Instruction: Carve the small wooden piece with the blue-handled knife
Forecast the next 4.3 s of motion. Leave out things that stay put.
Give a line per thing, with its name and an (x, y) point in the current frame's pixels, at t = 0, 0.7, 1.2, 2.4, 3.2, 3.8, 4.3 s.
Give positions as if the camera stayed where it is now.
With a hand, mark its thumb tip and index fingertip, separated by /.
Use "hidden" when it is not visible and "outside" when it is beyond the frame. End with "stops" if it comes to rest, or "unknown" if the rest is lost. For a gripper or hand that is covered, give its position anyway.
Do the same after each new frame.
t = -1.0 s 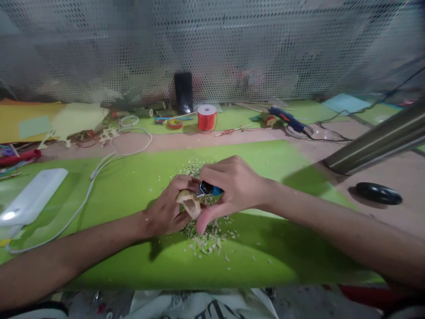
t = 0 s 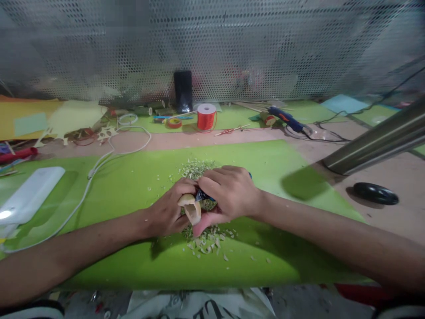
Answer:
small hollow wooden piece: (191, 208) (192, 204) (192, 205) (193, 205) (193, 205) (191, 201) (184, 198)
left hand: (205, 219)/(201, 206) (207, 218)/(202, 193) (207, 215)/(203, 192) (209, 219)/(204, 195) (209, 219)/(203, 195) (203, 207)/(200, 190) (198, 202)/(196, 190)
right hand: (191, 239)/(198, 190) (199, 225)/(200, 193) (199, 227)/(200, 196) (198, 227)/(202, 199) (197, 232)/(201, 198) (196, 224)/(211, 198) (199, 200)/(201, 194)

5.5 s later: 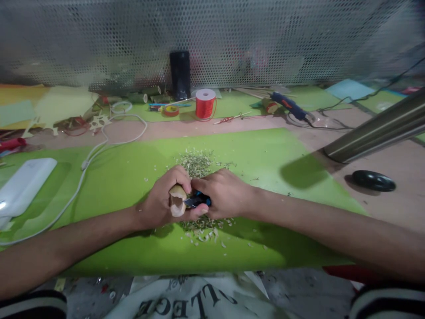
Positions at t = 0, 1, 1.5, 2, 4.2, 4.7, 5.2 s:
small hollow wooden piece: (177, 200) (178, 193) (178, 198) (180, 197) (179, 184) (178, 183) (175, 184)
blue-handled utility knife: (199, 199) (200, 194) (199, 199) (199, 193) hidden hidden (207, 183)
left hand: (202, 209)/(189, 194) (207, 210)/(188, 186) (207, 217)/(190, 191) (206, 208)/(191, 191) (195, 187)/(190, 181) (195, 188)/(191, 177) (192, 194)/(189, 177)

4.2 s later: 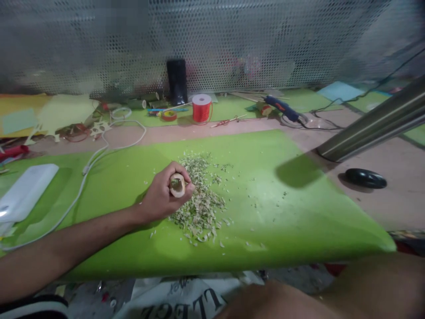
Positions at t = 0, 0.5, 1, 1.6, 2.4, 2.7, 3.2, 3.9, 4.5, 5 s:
small hollow wooden piece: (177, 185) (177, 184) (174, 186) (185, 197) (184, 202) (183, 203) (185, 203) (185, 205) (184, 203) (181, 201)
blue-handled utility knife: hidden hidden (205, 184) (207, 194) (204, 199) (203, 199) (202, 198) (202, 199) (204, 197) (205, 194)
left hand: (193, 189)/(188, 182) (193, 189)/(188, 179) (191, 195)/(187, 179) (196, 202)/(195, 190) (197, 206)/(194, 193) (194, 204)/(193, 193) (193, 201)/(193, 193) (196, 206)/(194, 195) (202, 209)/(192, 195) (197, 204)/(192, 191)

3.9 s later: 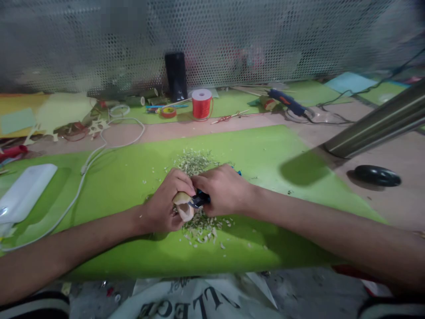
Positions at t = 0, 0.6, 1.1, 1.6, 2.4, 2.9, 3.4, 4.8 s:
small hollow wooden piece: (184, 206) (183, 204) (180, 202) (180, 201) (181, 200) (178, 196) stops
blue-handled utility knife: (203, 198) (205, 197) (206, 194) (205, 194) (205, 196) (207, 191) (215, 180) (206, 188)
left hand: (196, 207)/(193, 196) (202, 210)/(191, 195) (197, 205)/(191, 192) (198, 208)/(192, 190) (198, 208)/(192, 191) (198, 203)/(191, 187) (197, 198)/(199, 175) (195, 209)/(190, 187)
right hand: (202, 200)/(195, 190) (206, 196)/(200, 189) (211, 196)/(202, 190) (211, 197)/(200, 191) (211, 201)/(200, 198) (208, 198)/(200, 193) (201, 195)/(211, 198) (196, 195)/(201, 197)

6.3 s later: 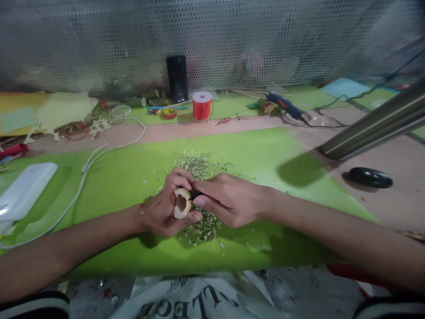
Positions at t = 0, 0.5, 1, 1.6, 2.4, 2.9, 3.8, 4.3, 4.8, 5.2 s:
small hollow wooden piece: (183, 203) (182, 198) (182, 199) (181, 197) (180, 205) (180, 197) (181, 197) (185, 194) (186, 196) (183, 182)
blue-handled utility knife: (197, 194) (197, 188) (198, 188) (200, 185) (194, 193) (198, 186) (199, 187) (202, 181) (204, 182) (212, 178)
left hand: (199, 216)/(192, 195) (199, 215)/(194, 190) (199, 209)/(194, 192) (200, 210)/(194, 188) (200, 214)/(193, 199) (201, 212)/(192, 188) (199, 212)/(193, 187) (203, 220)/(195, 181) (201, 222)/(197, 185) (192, 199)/(199, 170)
right hand: (193, 202)/(194, 203) (192, 194)/(198, 201) (192, 194)/(201, 201) (195, 192)/(199, 195) (190, 200)/(185, 194) (195, 192)/(188, 188) (197, 194)/(200, 199) (198, 189)/(199, 191) (199, 188)/(206, 193) (202, 181)/(204, 184)

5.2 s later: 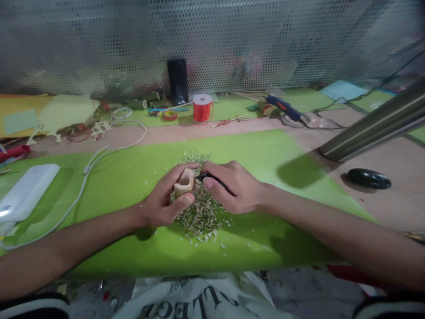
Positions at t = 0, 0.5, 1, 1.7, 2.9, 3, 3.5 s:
small hollow wooden piece: (184, 183) (181, 184) (183, 173) (186, 195) stops
blue-handled utility knife: (212, 179) (211, 177) (212, 174) (206, 186) (205, 191) stops
left hand: (193, 200)/(200, 171) (181, 185)/(194, 169) (188, 189)/(190, 157) (203, 210)/(193, 183) (202, 210)/(194, 184) (202, 211)/(194, 184) (203, 207)/(194, 184)
right hand: (203, 182)/(205, 185) (202, 180)/(202, 181) (193, 183)/(206, 176) (191, 220)/(200, 182) (189, 206)/(202, 189) (189, 207)/(202, 189) (187, 211)/(199, 188)

